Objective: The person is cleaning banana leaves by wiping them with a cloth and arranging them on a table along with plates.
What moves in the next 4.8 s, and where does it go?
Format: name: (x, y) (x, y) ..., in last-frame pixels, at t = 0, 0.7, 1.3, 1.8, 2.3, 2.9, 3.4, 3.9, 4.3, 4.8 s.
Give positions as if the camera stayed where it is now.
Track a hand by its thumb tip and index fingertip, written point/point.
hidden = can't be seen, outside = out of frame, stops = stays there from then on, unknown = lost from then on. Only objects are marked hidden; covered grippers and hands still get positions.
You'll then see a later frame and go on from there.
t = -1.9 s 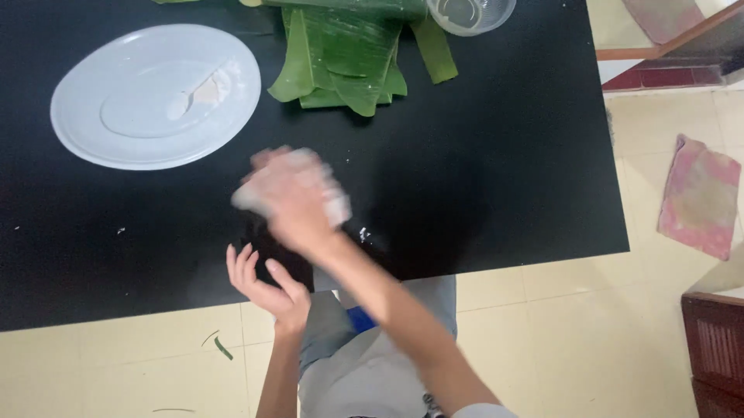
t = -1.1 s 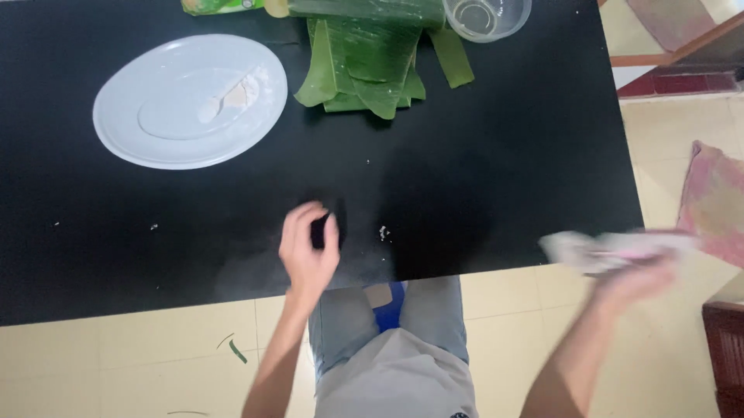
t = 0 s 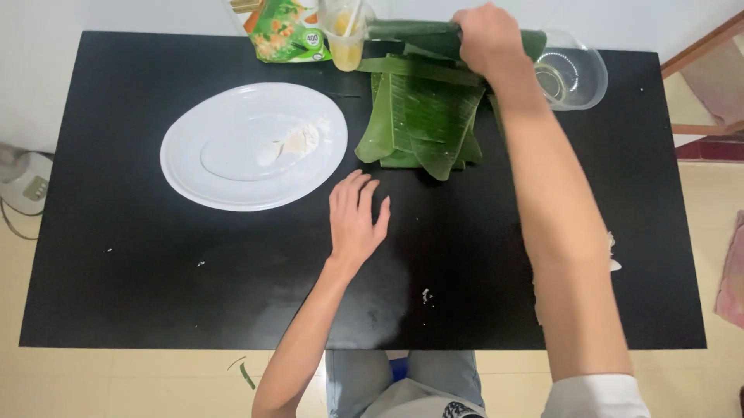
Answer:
white cloth with pink stripe: (611, 252) (611, 252) (611, 252) (611, 252) (611, 252) (566, 264) (486, 286) (390, 294) (402, 298) (548, 293)
large square banana leaf: (448, 41) (469, 105) (503, 202) (427, 259) (453, 273) (448, 271) (436, 261) (449, 262) stops
left hand: (387, 197)/(377, 183) (421, 186)/(399, 147) (466, 189)/(474, 206) (415, 193)/(403, 200) (436, 212)/(430, 198) (423, 316)/(407, 255) (410, 328)/(390, 264) (394, 323)/(390, 267) (397, 330)/(388, 264) (411, 335)/(387, 262)

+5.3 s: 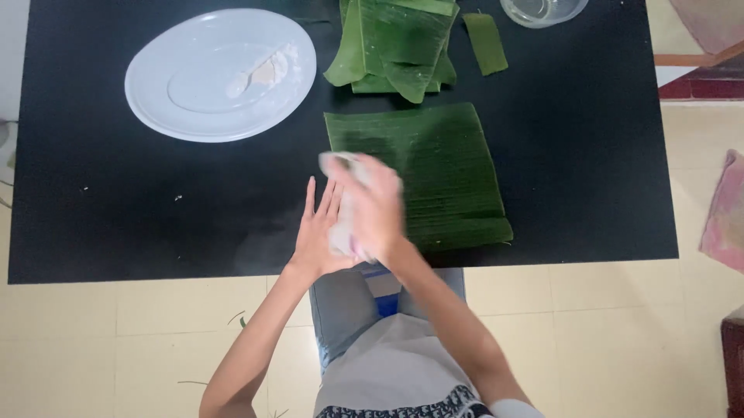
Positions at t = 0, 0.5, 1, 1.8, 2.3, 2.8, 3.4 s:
white cloth with pink stripe: (355, 200) (445, 153) (577, 169) (448, 165) (603, 201) (411, 217) (514, 215)
large square banana leaf: (418, 178) (409, 181) (416, 194) (410, 207) (393, 185) (417, 179) (418, 188)
left hand: (372, 259)/(354, 186) (378, 245)/(349, 183) (367, 224)/(346, 191) (371, 240)/(338, 170) (373, 226)/(311, 199) (394, 212)/(377, 182) (384, 216)/(375, 181)
right hand: (362, 188)/(352, 168) (448, 128)/(449, 122) (588, 153)/(613, 138) (440, 145)/(432, 120) (649, 168)/(635, 157) (424, 189)/(431, 175) (525, 193)/(527, 175)

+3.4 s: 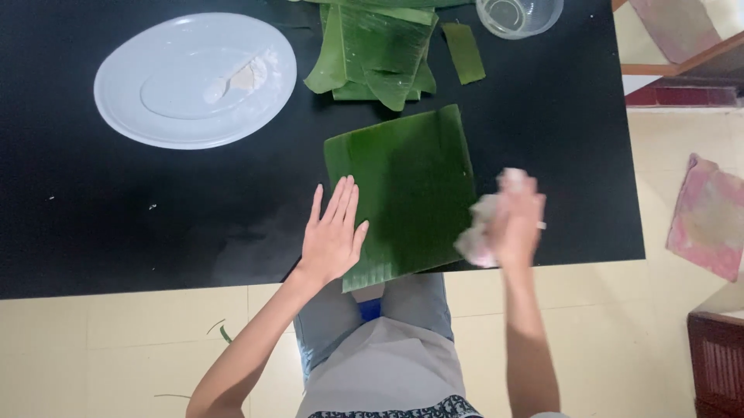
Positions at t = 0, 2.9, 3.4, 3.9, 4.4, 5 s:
left hand: (367, 223)/(357, 188) outside outside outside outside outside
right hand: (504, 199)/(505, 181) outside outside outside outside outside

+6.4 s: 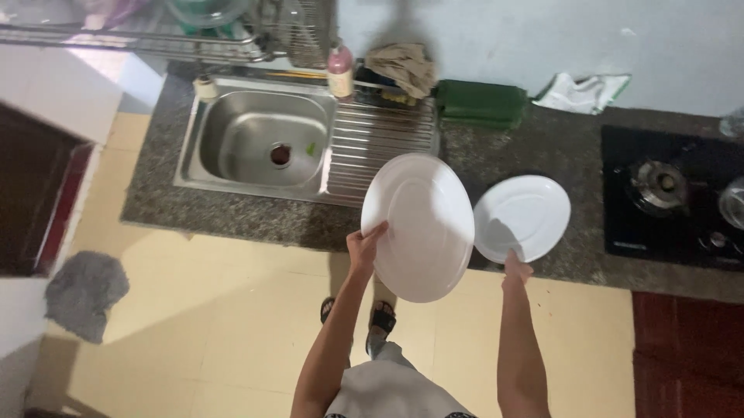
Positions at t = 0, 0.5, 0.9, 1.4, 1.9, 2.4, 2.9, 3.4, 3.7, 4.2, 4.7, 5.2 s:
white oval plate: (417, 228) (326, 251) (188, 348) outside outside outside outside outside outside outside outside outside
left hand: (389, 221)/(377, 239) (294, 257)/(287, 279) (147, 376)/(151, 394) outside outside outside outside outside outside outside outside outside
right hand: (511, 249)/(516, 262) (355, 241)/(364, 242) (189, 340)/(209, 340) outside outside outside outside outside outside outside outside outside

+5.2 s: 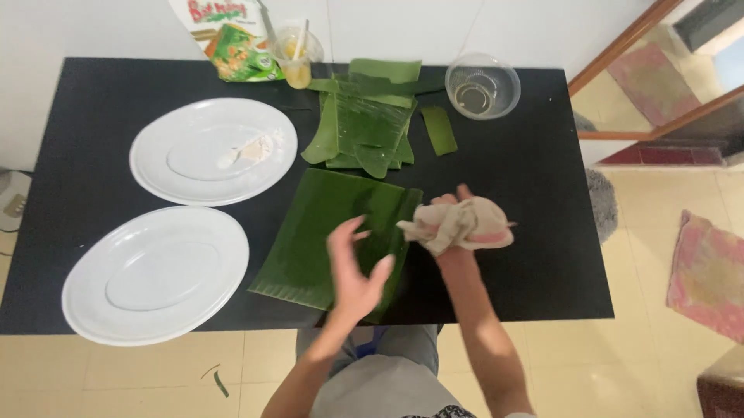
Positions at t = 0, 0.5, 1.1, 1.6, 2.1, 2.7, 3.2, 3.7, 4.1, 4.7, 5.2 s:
white cloth with pink stripe: (460, 225) (389, 227) (351, 213) (373, 229) (369, 221) (391, 214) (381, 198) (357, 201) (342, 234) (357, 235) (376, 227)
left hand: (388, 258)/(356, 222) (376, 237)/(364, 227) (298, 137)/(308, 150) (347, 220)/(327, 172) (345, 203)/(322, 209) (332, 297)/(306, 253) (331, 174)/(323, 182) (237, 186)/(239, 179) (307, 324)/(286, 285) (314, 225)/(304, 218) (310, 217)/(322, 215)
right hand: (481, 200)/(457, 219) (401, 224)/(398, 196) (360, 248)/(370, 261) (377, 206)/(399, 239) (387, 194)/(395, 199) (413, 166)/(435, 175) (457, 182)/(450, 166) (464, 191)/(455, 174) (422, 283)/(430, 273) (412, 249)/(426, 240) (436, 226)/(428, 224)

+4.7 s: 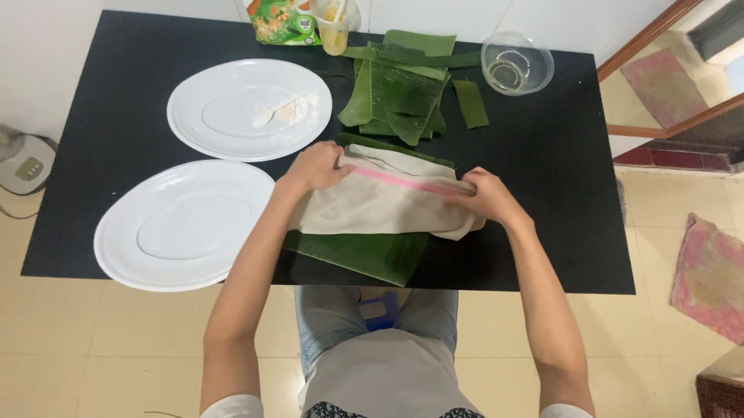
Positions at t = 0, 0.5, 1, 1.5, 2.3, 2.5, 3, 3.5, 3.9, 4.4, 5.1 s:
white cloth with pink stripe: (386, 195) (409, 182) (394, 160) (414, 165) (401, 203) (402, 209) (402, 247) (423, 270) (505, 254) (340, 236) (544, 206)
large square banana leaf: (370, 242) (370, 242) (370, 242) (370, 242) (370, 242) (370, 242) (370, 242) (370, 242) (375, 183) (390, 202) (388, 219)
left hand: (352, 175)/(341, 169) (353, 161)/(363, 162) (395, 170)/(392, 146) (424, 217)/(420, 195) (364, 179)/(376, 177) (370, 185)/(385, 189) (382, 233)/(373, 222) (390, 265)/(386, 230) (403, 255)/(373, 206) (359, 261)/(349, 200) (368, 271)/(350, 204)
right hand: (448, 202)/(461, 196) (479, 174)/(469, 173) (423, 161)/(434, 139) (452, 165)/(442, 159) (401, 201)/(398, 189) (420, 201)/(422, 189) (433, 230)/(414, 248) (417, 291)/(424, 273) (523, 256)/(528, 249) (352, 253)/(359, 239) (550, 207)/(562, 198)

